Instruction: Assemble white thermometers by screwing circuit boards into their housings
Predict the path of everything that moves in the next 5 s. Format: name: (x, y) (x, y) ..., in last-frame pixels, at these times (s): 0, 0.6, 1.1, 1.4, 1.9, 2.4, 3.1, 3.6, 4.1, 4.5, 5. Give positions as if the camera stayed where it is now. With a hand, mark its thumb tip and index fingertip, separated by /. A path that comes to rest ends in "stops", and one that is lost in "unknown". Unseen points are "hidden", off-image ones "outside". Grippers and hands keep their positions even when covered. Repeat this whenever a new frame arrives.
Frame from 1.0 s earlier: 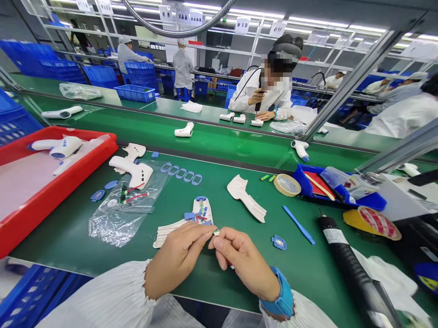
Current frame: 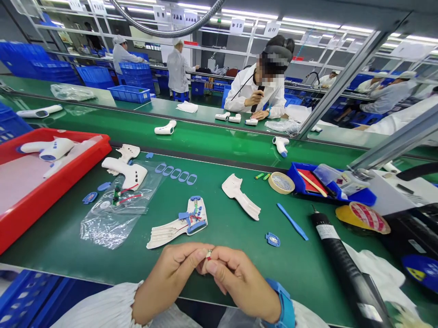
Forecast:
small green circuit board: (207, 253) (187, 240) (186, 268) (155, 275) (189, 225) (214, 212) (212, 222) (212, 225) stops
red wire with white connectors: (209, 259) (244, 239) (191, 222) (129, 199) stops
white thermometer housing with blue display: (190, 221) (190, 221) (190, 221) (190, 221) (190, 221) (190, 221) (197, 224) (198, 225) (198, 228) stops
left hand: (207, 249)/(216, 261) (188, 235)/(193, 236) (182, 257)/(193, 258) (150, 265)/(167, 267) (184, 225)/(192, 211) (200, 231)/(203, 216) (191, 230)/(197, 224) (201, 234)/(205, 230) (196, 221)/(203, 216) (191, 228)/(194, 211) (187, 233)/(187, 225)
right hand: (207, 258)/(205, 274) (252, 242)/(239, 238) (192, 225)/(186, 230) (126, 197)/(123, 186) (192, 232)/(187, 216) (219, 208)/(220, 208) (217, 213)/(211, 215) (211, 225)/(203, 226) (212, 229)/(202, 228) (208, 229)/(202, 229) (205, 231)/(200, 231)

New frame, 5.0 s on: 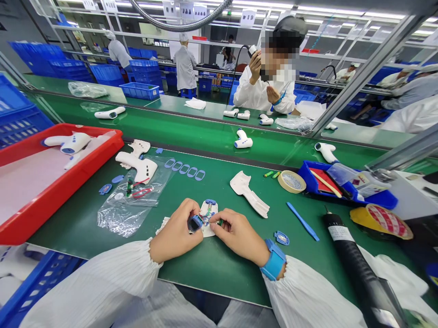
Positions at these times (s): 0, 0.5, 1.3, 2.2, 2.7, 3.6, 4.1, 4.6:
small green circuit board: (221, 222) (221, 220) (225, 215) (229, 220) (206, 215) stops
white thermometer housing with blue display: (207, 222) (206, 223) (199, 219) (197, 219) (191, 220) stops
left hand: (196, 226)/(197, 219) (201, 219)/(202, 214) (200, 215)/(200, 216) stops
right hand: (213, 225)/(209, 225) (214, 225)/(210, 216) (224, 210)/(221, 207) (230, 225)/(230, 219) (206, 224)/(208, 220) (206, 226)/(205, 219) (207, 225)/(207, 224) (205, 225)/(207, 224)

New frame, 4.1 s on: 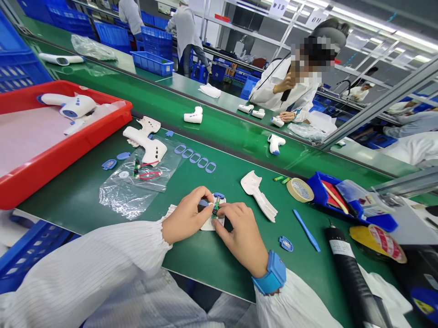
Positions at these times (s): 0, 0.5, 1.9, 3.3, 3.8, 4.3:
right hand: (217, 220)/(217, 219) (215, 220)/(217, 218) (217, 216)/(219, 210) stops

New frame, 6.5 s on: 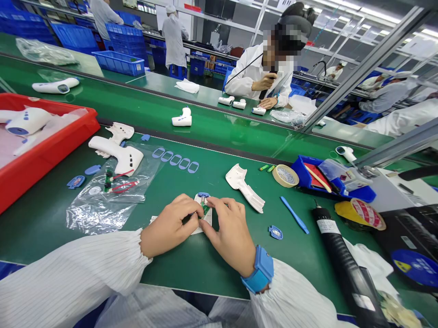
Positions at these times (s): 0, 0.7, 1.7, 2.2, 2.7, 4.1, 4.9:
black electric screwdriver: (344, 261) (344, 261) outside (356, 152) (424, 158) (313, 190) (265, 176)
right hand: (204, 218)/(204, 200) (219, 230)/(222, 202) outside (382, 146)/(351, 143) outside/(401, 140) (423, 207)/(279, 168) (307, 180)/(243, 161)

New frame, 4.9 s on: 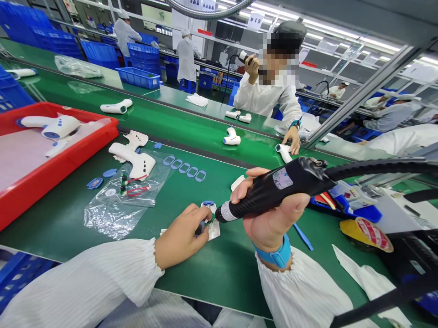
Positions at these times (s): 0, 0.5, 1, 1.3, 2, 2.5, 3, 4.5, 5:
black electric screwdriver: (272, 190) (266, 187) (266, 185) (254, 182) (249, 182) (250, 179) (249, 181) (383, 172) (386, 189)
left hand: (203, 229)/(211, 224) (205, 228)/(212, 224) (204, 227)/(211, 223) (205, 228)/(211, 224) (205, 227)/(211, 224) (204, 227)/(211, 224) (205, 227)/(211, 224) (214, 226)/(213, 213) (219, 218)/(222, 215)
right hand: (308, 196)/(252, 175) (288, 190)/(246, 173) (287, 188)/(246, 172) (276, 188)/(233, 179) (267, 188)/(226, 176) (266, 186)/(226, 173) (266, 191)/(225, 184) (404, 170)/(363, 158) outside/(372, 171)

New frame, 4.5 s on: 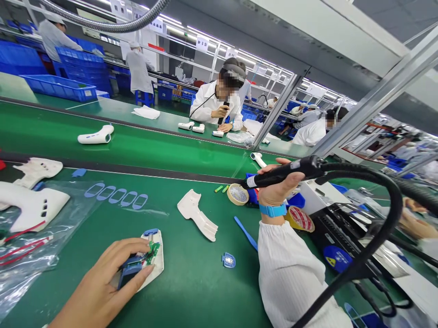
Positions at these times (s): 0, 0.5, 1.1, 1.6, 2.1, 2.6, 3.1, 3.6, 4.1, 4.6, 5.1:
small green circuit board: (153, 251) (153, 251) (153, 251) (153, 251) (153, 251) (153, 251) (153, 251) (153, 251) (153, 251) (162, 242) (156, 247)
white thermometer housing with blue display: (144, 263) (140, 265) (139, 269) (141, 268) (138, 269) (136, 271) (134, 274) (138, 268) (138, 269) (147, 270) (140, 271)
black electric screwdriver: (284, 173) (274, 195) (226, 221) (220, 224) (183, 238) (159, 235) (131, 238) (278, 307) (291, 285) (282, 277) (282, 277)
left hand: (146, 268)/(147, 250) (146, 258)/(154, 250) (154, 263)/(161, 261) (153, 263)/(163, 258) (136, 261)/(142, 258) (134, 262)/(140, 258) (132, 261)/(135, 258) (135, 264)/(140, 248) (120, 293)/(123, 264) (122, 297)/(120, 278) (120, 289)/(124, 267)
right hand: (293, 171)/(272, 163) (334, 194)/(264, 179) (288, 216)/(213, 202) (283, 220)/(206, 204) (218, 253)/(168, 215) (180, 243)/(150, 216) (136, 265)/(115, 239) unknown

